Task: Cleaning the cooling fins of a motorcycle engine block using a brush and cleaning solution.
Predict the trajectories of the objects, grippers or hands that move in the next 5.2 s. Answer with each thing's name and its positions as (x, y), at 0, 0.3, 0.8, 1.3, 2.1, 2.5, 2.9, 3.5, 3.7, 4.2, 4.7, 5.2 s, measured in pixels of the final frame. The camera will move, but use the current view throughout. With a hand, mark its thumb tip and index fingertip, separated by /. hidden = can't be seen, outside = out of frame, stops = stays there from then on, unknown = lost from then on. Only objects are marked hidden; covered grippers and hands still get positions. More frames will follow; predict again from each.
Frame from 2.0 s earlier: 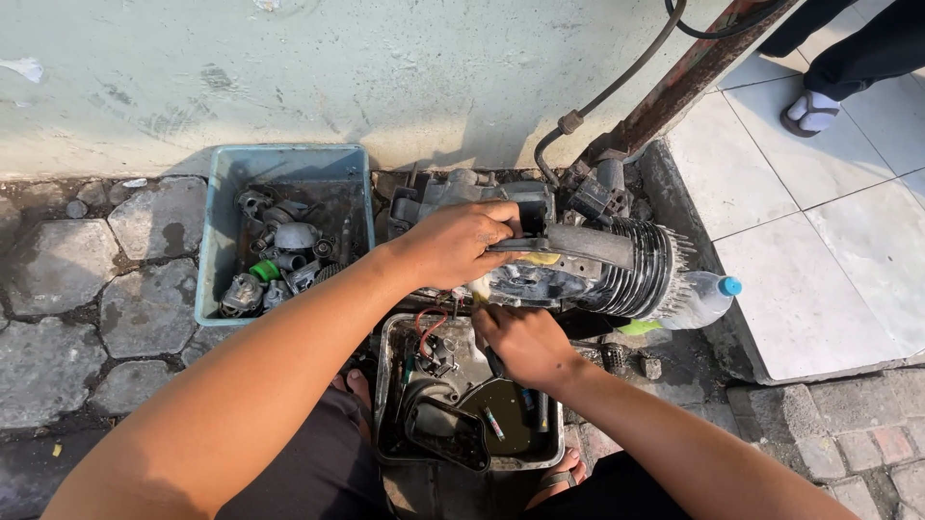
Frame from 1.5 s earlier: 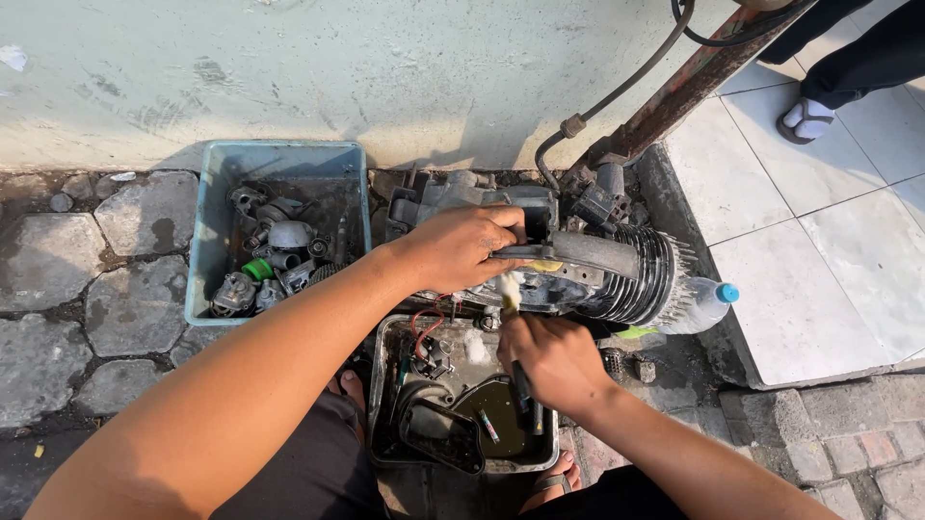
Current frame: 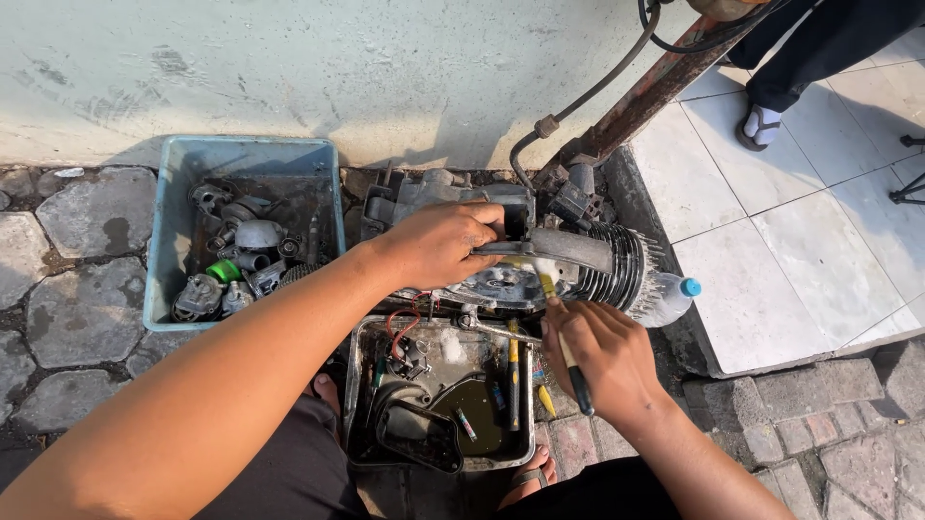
paintbrush with wooden, black-tipped handle: (564, 337) (577, 330) (541, 336) (450, 344) (524, 332) (619, 297) (543, 364) (546, 340) (539, 344) (518, 336) (476, 330) (490, 342)
left hand: (496, 261)/(477, 262) (501, 262)/(479, 262) (522, 261)/(476, 269) (527, 242)/(463, 265) (521, 221)/(460, 265) (523, 217)/(465, 259) (522, 241)/(474, 256) stops
right hand: (552, 324)/(556, 324) (567, 319)/(566, 314) (534, 332)/(535, 324) (444, 334)/(448, 319) (514, 339)/(518, 335) (610, 294)/(594, 289) (565, 364)/(547, 361) (545, 333)/(540, 339) (536, 338)/(535, 334) (517, 344)/(520, 344) (481, 342)/(482, 334) (496, 358)/(480, 343)

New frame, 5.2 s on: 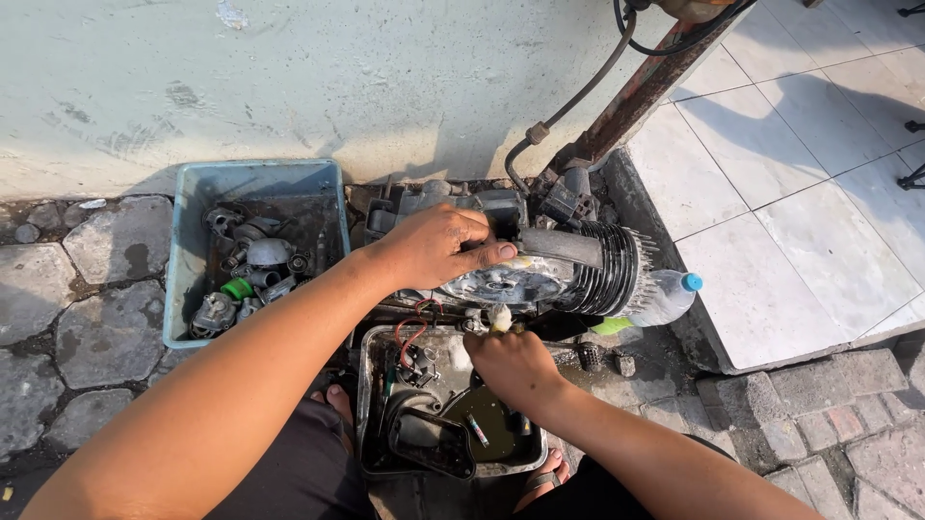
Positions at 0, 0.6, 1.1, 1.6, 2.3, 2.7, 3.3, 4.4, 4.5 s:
paintbrush with wooden, black-tipped handle: (491, 344) (499, 334) (498, 335) (490, 337) (482, 340) (475, 340) stops
right hand: (497, 358)/(482, 345) (507, 352)/(500, 328) (510, 360)/(500, 341) (492, 348)/(490, 331) (489, 353)/(481, 334) (476, 356)/(481, 342) (470, 354)/(476, 344) (467, 336)/(472, 333) (476, 340)/(478, 333)

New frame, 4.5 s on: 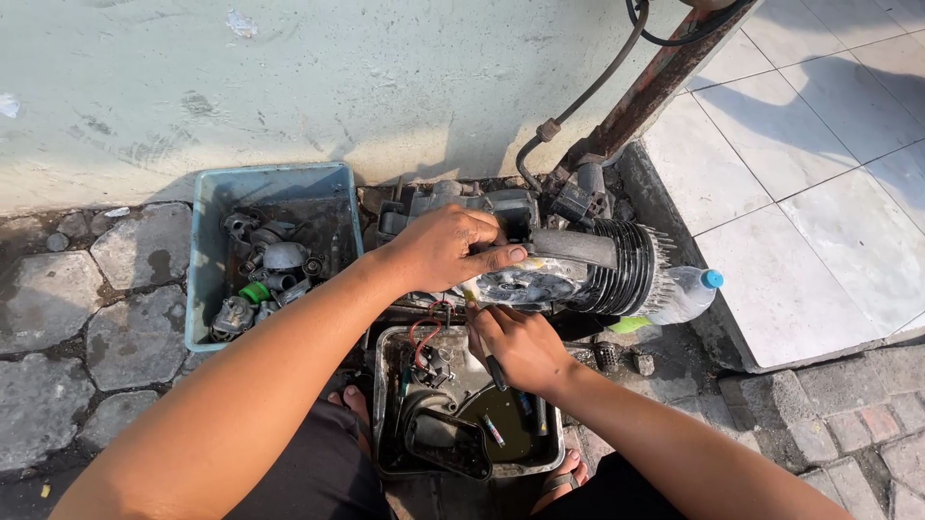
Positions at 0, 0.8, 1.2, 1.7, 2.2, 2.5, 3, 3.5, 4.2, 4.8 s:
paintbrush with wooden, black-tipped handle: (483, 335) (483, 340) (516, 332) (540, 337) (542, 337) (531, 341) (515, 336) (521, 335) (542, 338) (494, 341)
right hand: (487, 341)/(489, 335) (505, 348)/(491, 324) (525, 335)/(516, 317) (545, 337)/(542, 309) (555, 344)/(548, 314) (543, 370)/(531, 332) (522, 350)/(513, 322) (533, 352)/(522, 316) (543, 344)/(544, 320) (492, 347)/(492, 332)

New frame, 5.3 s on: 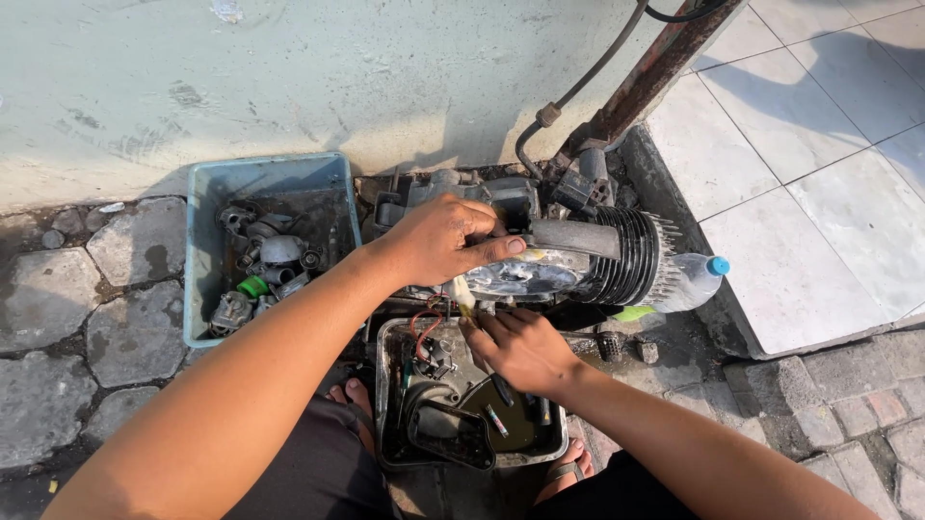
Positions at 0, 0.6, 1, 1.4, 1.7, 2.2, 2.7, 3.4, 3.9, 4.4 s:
paintbrush with wooden, black-tipped handle: (481, 341) (508, 341) (533, 323) (518, 339) (524, 329) (517, 336) (510, 339) (535, 321) (524, 326) (502, 339)
right hand: (480, 348)/(482, 334) (507, 345)/(509, 336) (533, 341)/(534, 326) (517, 338)/(513, 323) (532, 333)/(525, 315) (524, 334)/(521, 329) (517, 338)/(512, 323) (542, 339)/(541, 308) (536, 335)/(529, 322) (500, 350)/(497, 331)

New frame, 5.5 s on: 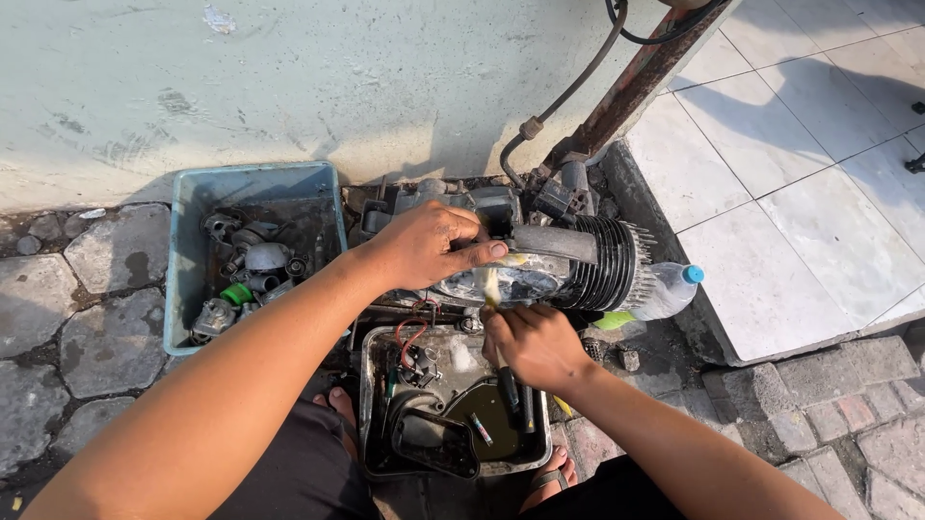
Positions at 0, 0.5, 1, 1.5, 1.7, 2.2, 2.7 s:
paintbrush with wooden, black-tipped handle: (499, 335) (509, 333) (506, 331) (484, 363) (508, 330) (530, 348) (625, 311)
left hand: (504, 244)/(448, 267) (500, 244)/(449, 267) (500, 244)/(449, 267) (500, 243)/(449, 266) (501, 244)/(450, 267) (512, 273)/(495, 240) (565, 323)/(570, 304)
right hand: (501, 333)/(504, 329) (515, 342)/(509, 323) (516, 336)/(510, 324) (482, 371)/(478, 356) (516, 335)/(512, 317) (513, 361)/(513, 333) (619, 331)/(617, 298)

